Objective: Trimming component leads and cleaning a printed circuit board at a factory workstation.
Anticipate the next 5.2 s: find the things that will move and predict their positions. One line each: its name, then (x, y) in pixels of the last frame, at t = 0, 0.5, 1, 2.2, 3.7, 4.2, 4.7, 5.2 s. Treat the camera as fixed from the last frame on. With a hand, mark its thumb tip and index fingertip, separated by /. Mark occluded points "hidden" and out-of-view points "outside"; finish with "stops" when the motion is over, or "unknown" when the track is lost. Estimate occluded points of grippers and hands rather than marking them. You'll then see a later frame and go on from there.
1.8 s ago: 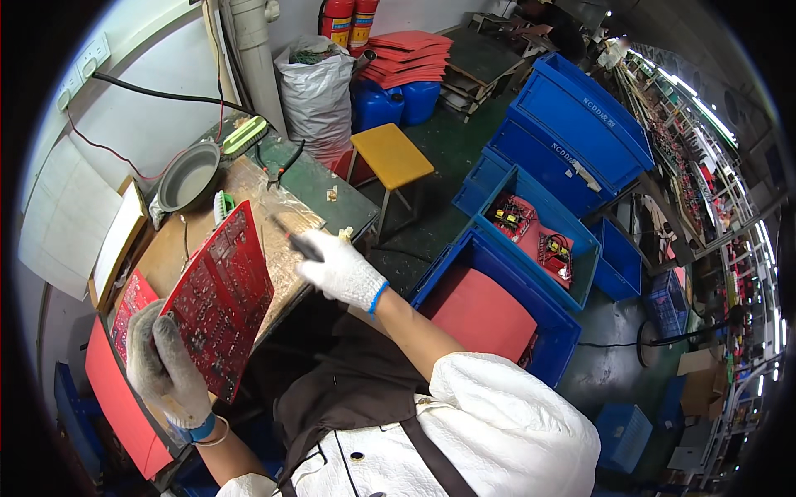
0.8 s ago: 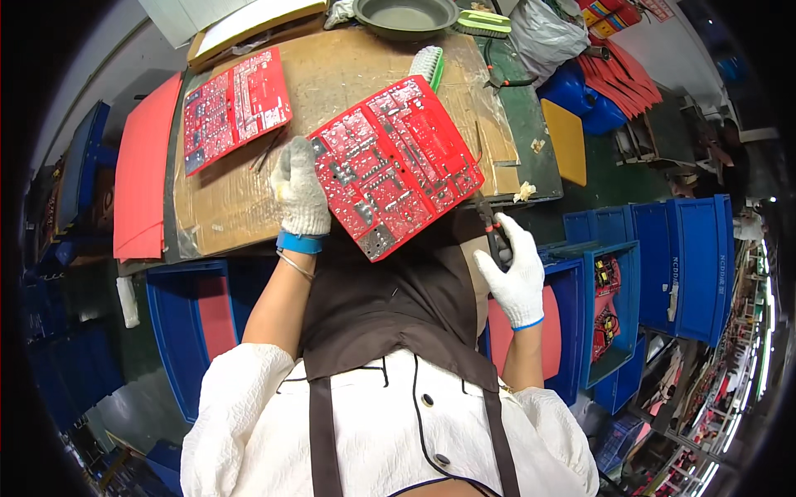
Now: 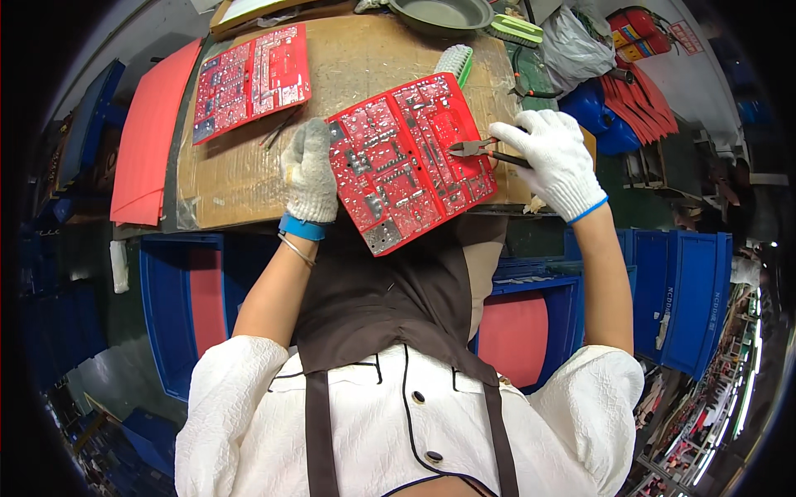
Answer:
black-handled side cutters: (494, 149) (500, 136) (523, 154) (514, 222) (476, 221) (470, 220) (494, 217) (470, 244)
right hand: (521, 162)/(495, 128) (503, 160)/(490, 127) (517, 180)/(532, 146) (498, 237)/(526, 213) (466, 243)/(485, 204) (462, 244)/(476, 206) (478, 240)/(498, 207) (472, 262)/(477, 224)

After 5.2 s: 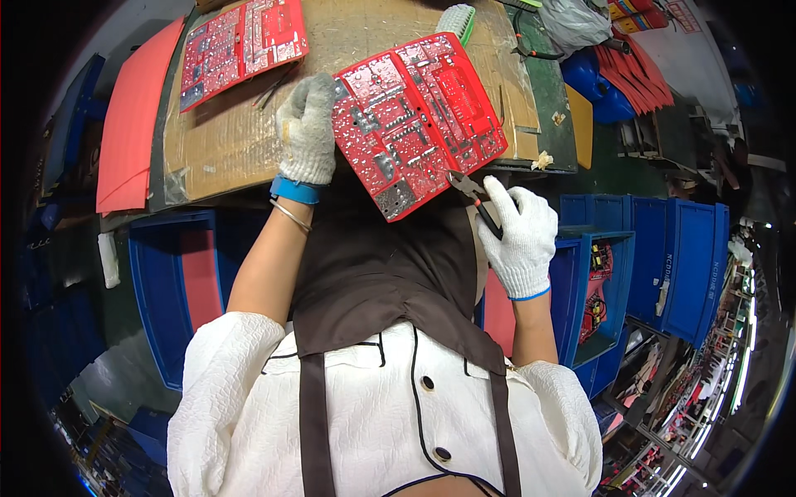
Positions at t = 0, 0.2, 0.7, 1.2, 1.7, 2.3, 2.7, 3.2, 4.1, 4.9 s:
black-handled side cutters: (480, 200) (479, 198) (499, 192) (464, 203) (462, 187) (463, 146) (476, 153) (473, 159) (464, 207) (472, 192)
right hand: (481, 220)/(488, 179) (481, 219)/(485, 180) (493, 210)/(504, 174) (471, 222)/(470, 179) (475, 208)/(469, 165) (485, 140)/(453, 121) (490, 163)/(472, 127) (490, 163)/(473, 140) (475, 230)/(470, 186) (488, 200)/(470, 166)

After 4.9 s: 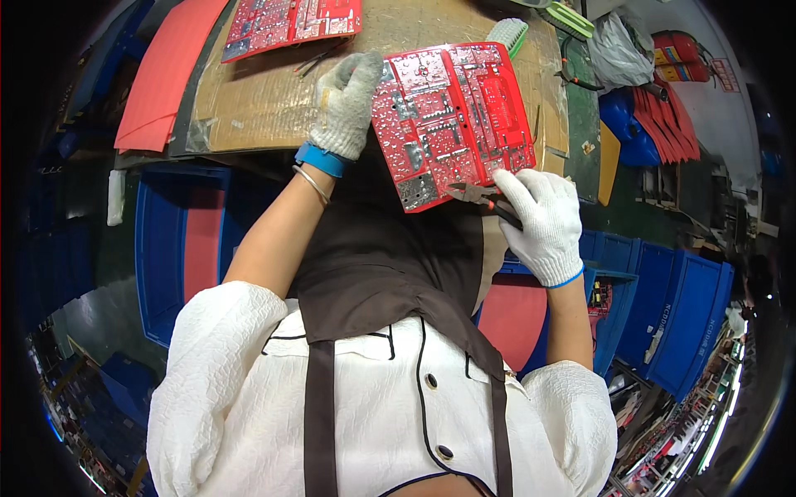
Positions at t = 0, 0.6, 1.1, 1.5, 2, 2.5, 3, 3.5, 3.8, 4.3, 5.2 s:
red printed circuit board: (450, 123) (450, 123) (453, 120) (478, 111) (481, 109) (455, 120) stops
black-handled side cutters: (493, 201) (487, 191) (489, 176) (568, 184) (526, 161) (492, 189) (461, 202) (459, 201) (447, 187) (460, 174) (466, 172)
left hand: (372, 58)/(381, 67) (373, 59)/(383, 65) (374, 61)/(385, 69) (412, 51)/(419, 62) (406, 38)/(413, 54) (363, 76)/(376, 90) (376, 74)/(382, 90) (381, 82)/(383, 100) stops
right hand: (507, 213)/(497, 175) (509, 199)/(490, 166) (496, 193)/(495, 153) (550, 173)/(550, 167) (512, 164)/(529, 148) (474, 213)/(499, 174) (451, 230)/(472, 186) (444, 233)/(469, 184) (439, 220)/(462, 170) (464, 201)/(463, 154) (470, 190)/(466, 148)

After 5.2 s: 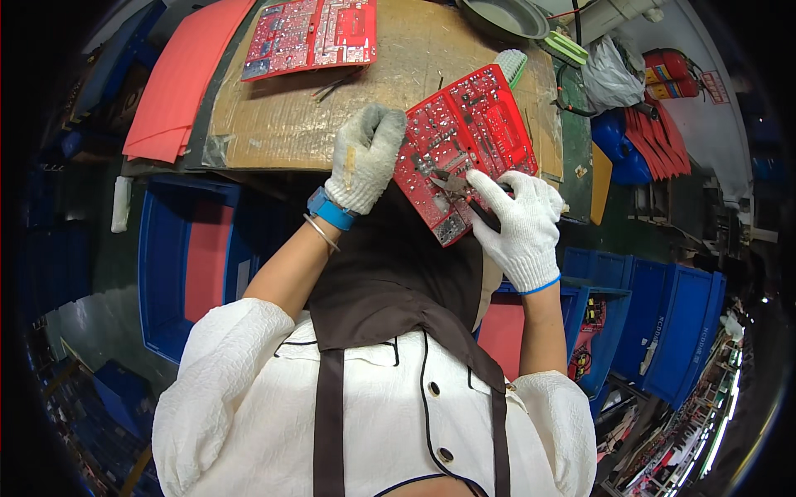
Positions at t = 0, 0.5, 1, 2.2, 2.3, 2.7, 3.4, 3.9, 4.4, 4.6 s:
black-handled side cutters: (470, 198) (462, 196) (462, 192) (463, 182) (460, 179) (461, 229) (455, 245) stops
left hand: (396, 116)/(396, 132) (393, 112)/(392, 132) (394, 112)/(394, 132) (393, 112)/(395, 128) (392, 112)/(394, 129) (392, 148)/(390, 155) (396, 188)/(386, 189) (393, 198)/(385, 194) stops
right hand: (474, 215)/(471, 176) (466, 218)/(464, 176) (467, 215)/(469, 172) (486, 208)/(466, 167) (483, 202)/(466, 163) (448, 253)/(468, 206) (444, 267)/(468, 224) (437, 274)/(464, 233) (442, 269)/(460, 228) (444, 269)/(460, 228)

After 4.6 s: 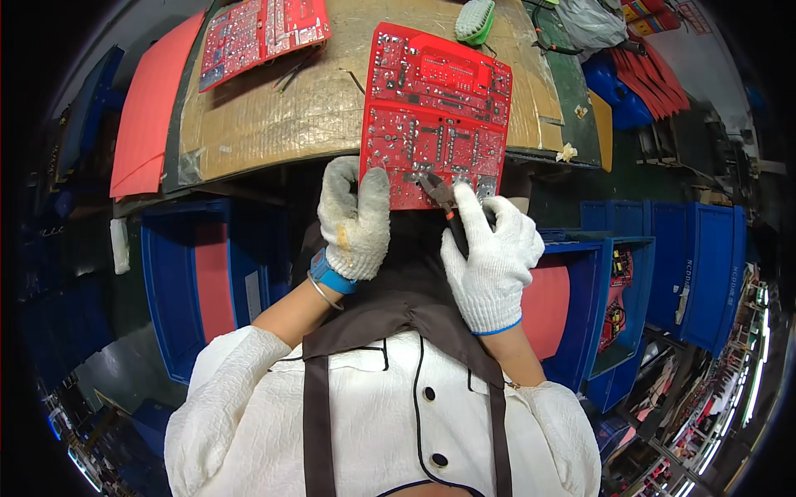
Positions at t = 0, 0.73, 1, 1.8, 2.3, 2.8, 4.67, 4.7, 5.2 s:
black-handled side cutters: (453, 212) (447, 216) (455, 215) (474, 222) (474, 221) (471, 224) (488, 189) (484, 187) (492, 188)
left hand: (376, 173)/(368, 168) (374, 173)/(364, 169) (372, 173)/(364, 170) (364, 175)/(358, 172) (367, 182)/(360, 175) (370, 182)/(361, 177) (362, 165)/(355, 163) stops
right hand: (451, 239)/(458, 188) (441, 243)/(451, 193) (452, 241)/(466, 193) (469, 244)/(486, 199) (467, 244)/(488, 202) (462, 247)/(480, 206) (504, 208)/(485, 170) stops

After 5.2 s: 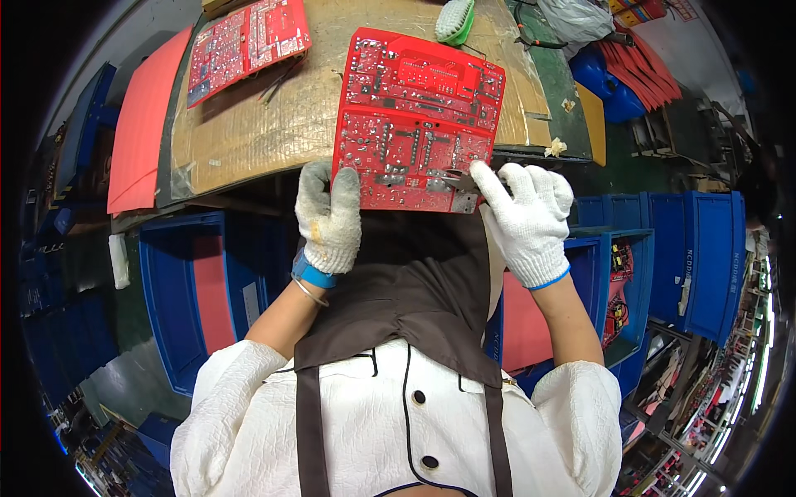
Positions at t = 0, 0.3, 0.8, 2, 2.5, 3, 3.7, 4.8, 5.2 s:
black-handled side cutters: (480, 188) (479, 189) (478, 187) (480, 186) (476, 185) (479, 185) (478, 186) (488, 191) (530, 230)
right hand: (492, 208)/(472, 168) (493, 208)/(473, 170) (494, 208)/(473, 168) (497, 206)/(476, 168) (492, 205)/(473, 166) (496, 205)/(475, 167) (496, 203)/(475, 168) (489, 205)/(487, 169) (525, 226)/(517, 207)

